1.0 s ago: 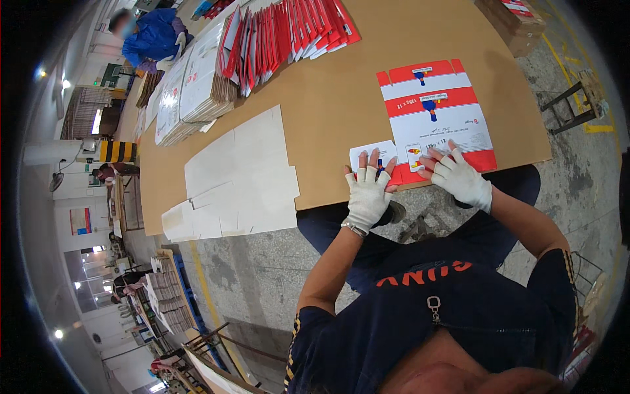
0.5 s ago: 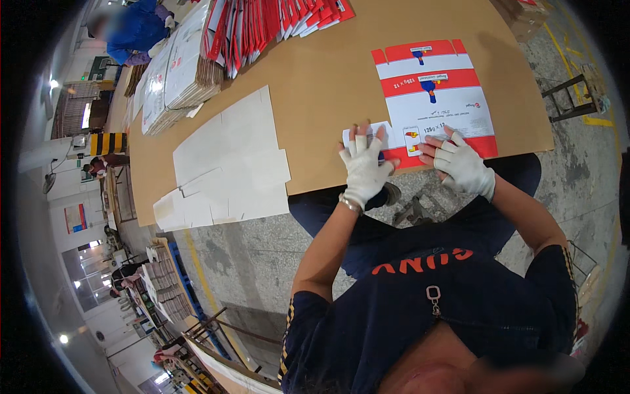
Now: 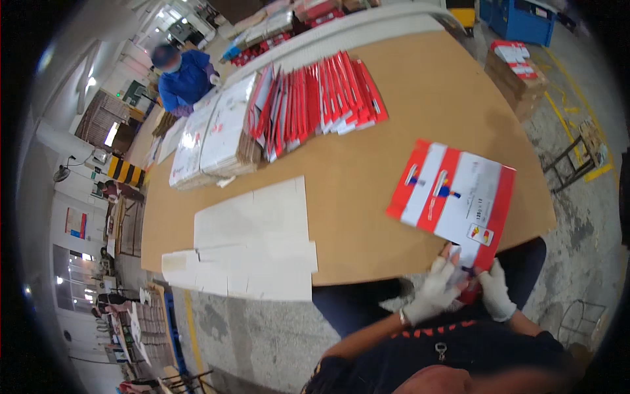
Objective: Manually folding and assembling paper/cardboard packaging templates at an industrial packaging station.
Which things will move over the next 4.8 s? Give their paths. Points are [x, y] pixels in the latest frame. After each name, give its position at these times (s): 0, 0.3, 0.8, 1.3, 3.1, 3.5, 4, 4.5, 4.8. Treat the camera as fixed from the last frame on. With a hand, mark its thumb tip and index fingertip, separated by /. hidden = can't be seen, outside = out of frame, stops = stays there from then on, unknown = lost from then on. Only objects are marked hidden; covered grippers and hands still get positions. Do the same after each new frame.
red and white carton template: [457, 199] [433, 121] [378, 100] stops
red and white carton template: [254, 246] [254, 246] [260, 236] [391, 239] [493, 213] [438, 211] [460, 210] [444, 212] [442, 215]
left hand: [453, 281]/[448, 249] [355, 292]/[322, 268] [301, 296]/[295, 288] [376, 303]/[361, 271] [466, 275]/[460, 235] [398, 278]/[399, 265] [382, 264]/[379, 255] [371, 297]/[364, 261] [355, 269]/[308, 258]
right hand: [475, 264]/[476, 255] [482, 134]/[480, 125] [400, 116]/[393, 100] [457, 249]/[451, 247] [488, 241]/[487, 236] [487, 228]/[477, 211] [498, 228]/[491, 207] [450, 271]/[439, 249] [450, 271]/[439, 249]

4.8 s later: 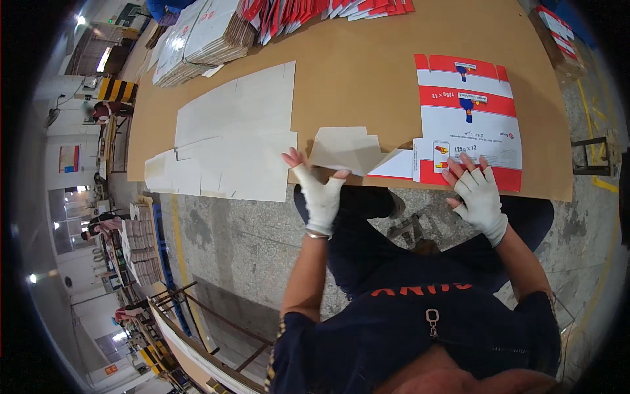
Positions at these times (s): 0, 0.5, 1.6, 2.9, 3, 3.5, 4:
red and white carton template: [463, 130] [466, 130] [466, 126] [459, 12] outside outside outside
red and white carton template: [234, 138] [234, 138] [234, 138] [234, 138] [238, 135] [310, 135] [455, 144]
left hand: [346, 171]/[293, 151] [389, 173]/[392, 143] [403, 177]/[411, 150] [310, 197]/[280, 172] [300, 200]/[276, 180] [357, 211]/[353, 204] [380, 183]/[380, 172]
right hand: [454, 201]/[449, 171] [461, 184]/[443, 167] [447, 193]/[434, 173] [497, 32]/[497, 33] [444, 6]/[442, 5] [391, 177]/[371, 165] [520, 198]/[516, 190]

